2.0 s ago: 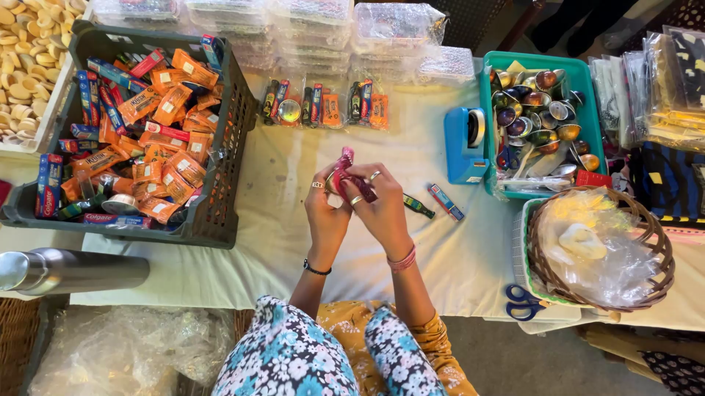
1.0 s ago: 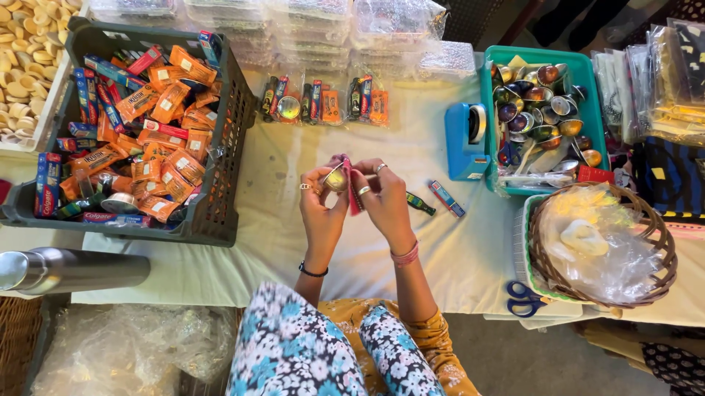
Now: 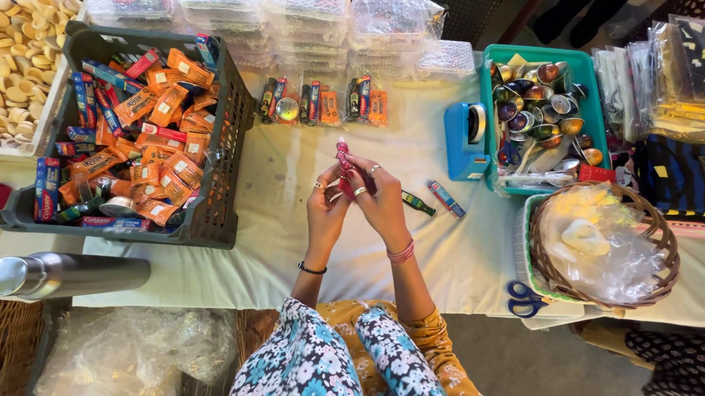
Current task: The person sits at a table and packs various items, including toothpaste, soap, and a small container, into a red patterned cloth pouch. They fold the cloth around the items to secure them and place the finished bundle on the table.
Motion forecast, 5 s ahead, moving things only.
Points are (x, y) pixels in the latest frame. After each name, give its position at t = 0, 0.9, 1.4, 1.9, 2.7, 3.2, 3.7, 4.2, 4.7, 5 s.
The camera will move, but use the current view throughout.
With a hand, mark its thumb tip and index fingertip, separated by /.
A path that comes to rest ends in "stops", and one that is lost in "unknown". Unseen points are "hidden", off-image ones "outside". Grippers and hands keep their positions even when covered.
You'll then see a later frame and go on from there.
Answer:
red patterned cloth pouch: (345, 171) (406, 238) (367, 240) (358, 241) (367, 241) (436, 250) (439, 239) stops
small round metallic container: (346, 190) (355, 206) stops
small dark green bottle: (418, 204) (415, 199) (399, 207) (383, 215) (390, 226) stops
blue and red toothpaste box: (446, 198) (442, 189) (394, 181) (381, 197) (390, 203) stops
small clear plastic bag: hidden hidden hidden hidden hidden hidden hidden hidden (667, 254) (681, 264)
left hand: (352, 190)/(340, 163) (361, 233)/(345, 203) (360, 244)/(347, 213) (357, 257)/(343, 226) (357, 266)/(359, 242) (346, 244)/(352, 241) (341, 234)/(349, 232) (348, 242)/(356, 239) stops
right hand: (354, 173)/(349, 157) (436, 197)/(437, 206) (390, 199)/(405, 178) (387, 214)/(401, 196) (369, 268)/(372, 250) (457, 252)/(463, 245) (654, 267)/(674, 268) (661, 260)/(669, 261) (670, 258)/(674, 256) outside

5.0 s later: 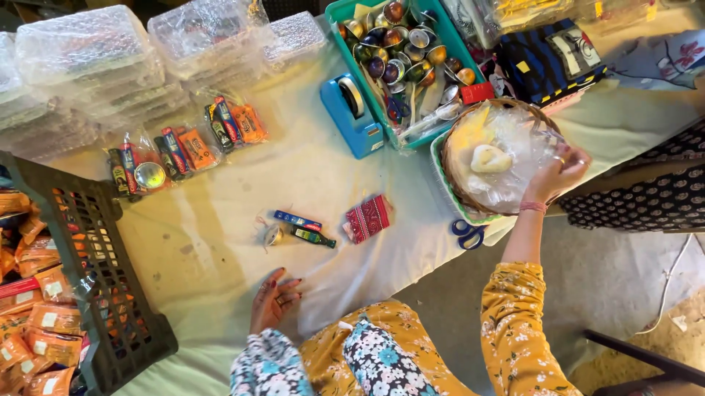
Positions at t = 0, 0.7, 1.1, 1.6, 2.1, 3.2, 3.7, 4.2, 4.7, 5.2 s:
small dark green bottle: (313, 236) (313, 236) (313, 236) (313, 236) (304, 234) (321, 205) (309, 224) (308, 218) (284, 233) (286, 262)
small clear plastic bag: (548, 148) (377, 205) (294, 192) (278, 250) (250, 236) (254, 237) (257, 237) (269, 249) (279, 265) (290, 267)
left hand: (271, 283)/(281, 271) (301, 250)/(273, 223) (260, 204)/(265, 199) (228, 238)/(250, 232) (247, 239)/(247, 239) (258, 237)/(256, 237) (256, 238)/(252, 237) (285, 256)/(288, 237) (295, 250)/(291, 229) (279, 233)/(248, 198)
right hand: (569, 145)/(570, 148) (392, 192)/(387, 186) (321, 187)/(324, 164) (311, 219)/(300, 216) (308, 253)/(308, 235) (321, 229)/(328, 214) (300, 249)/(301, 237) (307, 220)/(316, 197) (281, 232)/(286, 219) (271, 259)/(263, 237)

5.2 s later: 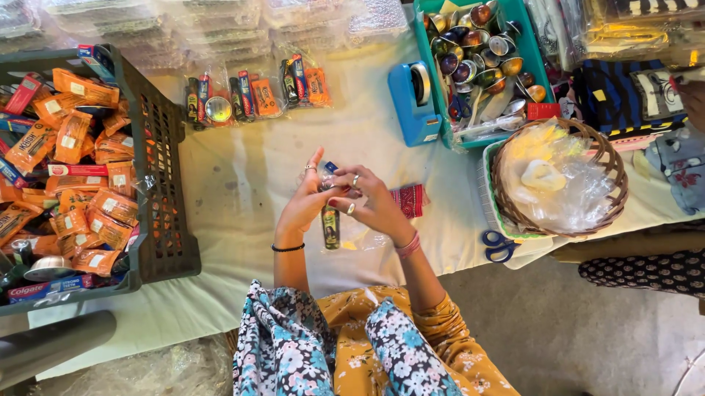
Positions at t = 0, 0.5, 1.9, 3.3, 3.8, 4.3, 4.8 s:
small dark green bottle: (331, 222) (326, 214) (290, 198) (311, 212) (313, 212) (322, 217) (322, 217)
blue and red toothpaste box: (334, 169) (334, 169) (393, 178) (364, 186) (360, 200) (357, 193) (334, 221)
small clear plastic bag: (344, 220) (345, 209) (301, 188) (323, 201) (325, 203) (335, 210) (339, 217)
left hand: (342, 187)/(319, 150) (345, 200)/(342, 198) (307, 179)/(308, 178) (333, 208)/(342, 197) (336, 200)/(346, 194) (349, 206)/(354, 199) (344, 190)/(351, 186)
right hand: (334, 204)/(333, 182) (364, 166)/(370, 172) (402, 168)/(386, 160) (379, 178)/(399, 154) (367, 187)/(383, 156) (362, 186)/(380, 162) (356, 182)/(348, 169)

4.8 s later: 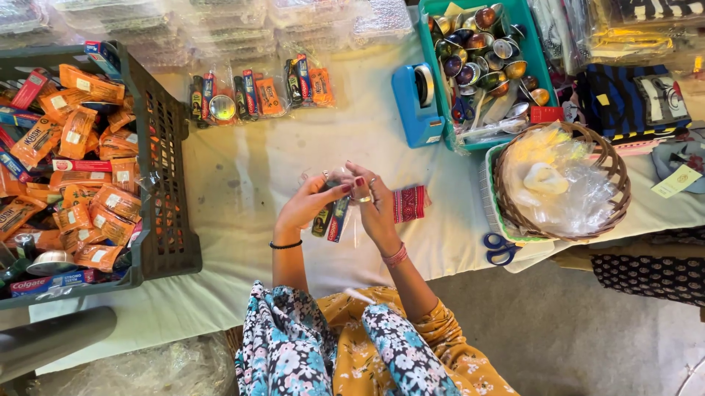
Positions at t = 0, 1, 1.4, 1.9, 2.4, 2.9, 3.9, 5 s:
small round metallic container: hidden hidden (316, 200) (374, 147) (354, 199) (354, 204) (350, 205) (351, 212)
small dark green bottle: (324, 215) (271, 176) (262, 182) (302, 180) (308, 200) (311, 203) (312, 199) (321, 202)
blue and red toothpaste box: (339, 217) (284, 171) (276, 181) (317, 179) (323, 203) (326, 209) (327, 205) (332, 206)
small clear plastic bag: (342, 215) (283, 161) (278, 170) (324, 172) (330, 195) (334, 202) stops
left hand: (346, 188)/(354, 184) (289, 171)/(288, 159) (290, 187)/(289, 180) (323, 200)/(308, 191) (320, 218)/(320, 203) (329, 221)/(327, 211) (328, 211)/(333, 195) (333, 215)/(341, 197)
right hand: (358, 180)/(351, 167) (342, 183)/(338, 180) (320, 213)/(315, 199) (380, 163)/(391, 144) (364, 198)/(349, 184) (360, 200)/(352, 192) (361, 195)/(359, 186) (350, 225)/(351, 214)

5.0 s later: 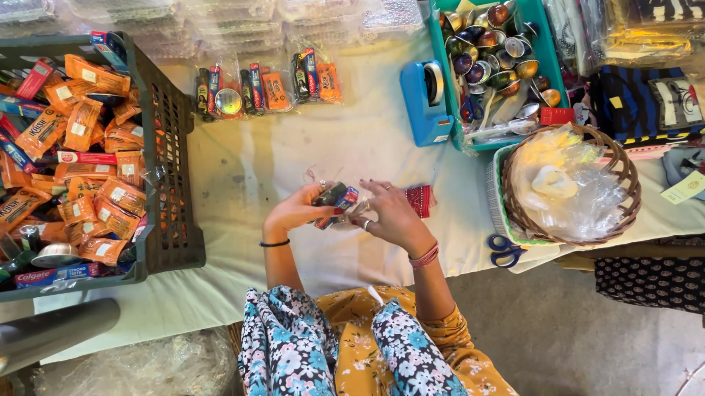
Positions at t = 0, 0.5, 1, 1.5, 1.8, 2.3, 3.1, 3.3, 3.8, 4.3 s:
small round metallic container: (359, 211) (341, 204) (325, 192) (307, 171) (281, 110) (263, 88) (272, 78) stops
small dark green bottle: (328, 200) (312, 194) (293, 189) (278, 167) (254, 107) (238, 79) (245, 80) stops
blue and red toothpaste box: (340, 205) (327, 194) (303, 183) (287, 162) (263, 102) (247, 75) (255, 74) stops
small clear plastic bag: (344, 204) (329, 193) (309, 186) (292, 156) (267, 97) (251, 77) (260, 73) stops
left hand: (339, 213)/(348, 195) (324, 200)/(333, 188) (309, 199)/(310, 191) (284, 186)/(280, 175) (255, 126)/(253, 116) (260, 111)/(250, 86) (298, 191)/(285, 174) (299, 216)/(294, 200) (121, 181)/(119, 155) (75, 177)/(55, 178)
right hand: (357, 223)/(357, 213) (372, 180)/(375, 169) (331, 196)/(328, 182) (318, 169)/(317, 156) (292, 116)/(297, 104) (286, 105)/(287, 90) (339, 213)/(336, 195) (342, 210)/(339, 192) (342, 222)/(338, 203) (343, 223)/(339, 206)

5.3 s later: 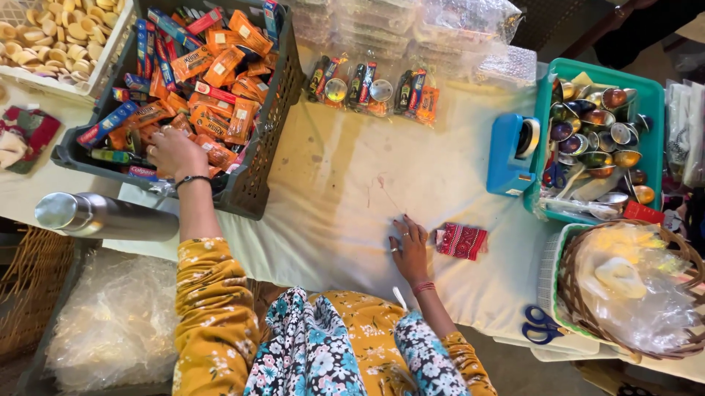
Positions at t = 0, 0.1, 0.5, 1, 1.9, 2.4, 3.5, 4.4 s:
red patterned cloth pouch: (462, 241) (462, 241) (462, 241) (462, 241) (462, 241) (462, 241) (463, 243) (355, 201)
blue and red toothpaste box: (270, 18) (270, 18) (270, 18) (267, 17) (261, 65) (258, 63) (376, 193) (333, 158)
orange soap packet: (175, 111) (174, 111) (169, 108) hidden hidden hidden (280, 201) (278, 193)
small dark green bottle: hidden hidden hidden hidden hidden (252, 83) (301, 214) (306, 201)
blue and red toothpaste box: (109, 123) (117, 120) (134, 116) (144, 119) stops
left hand: (180, 128)/(165, 128) (184, 135)/(167, 134) (187, 103)/(173, 102) (266, 42)/(259, 0) (255, 104)/(251, 90) (261, 91)/(254, 85) (332, 197)/(319, 179) (333, 165)/(337, 169)
right hand: (393, 239)/(395, 222) (393, 239)/(396, 222) (393, 239)/(395, 223) (392, 240)/(395, 223) (392, 246)/(395, 228) (392, 247)/(394, 229) (443, 245)/(460, 234) (391, 187)/(396, 179)

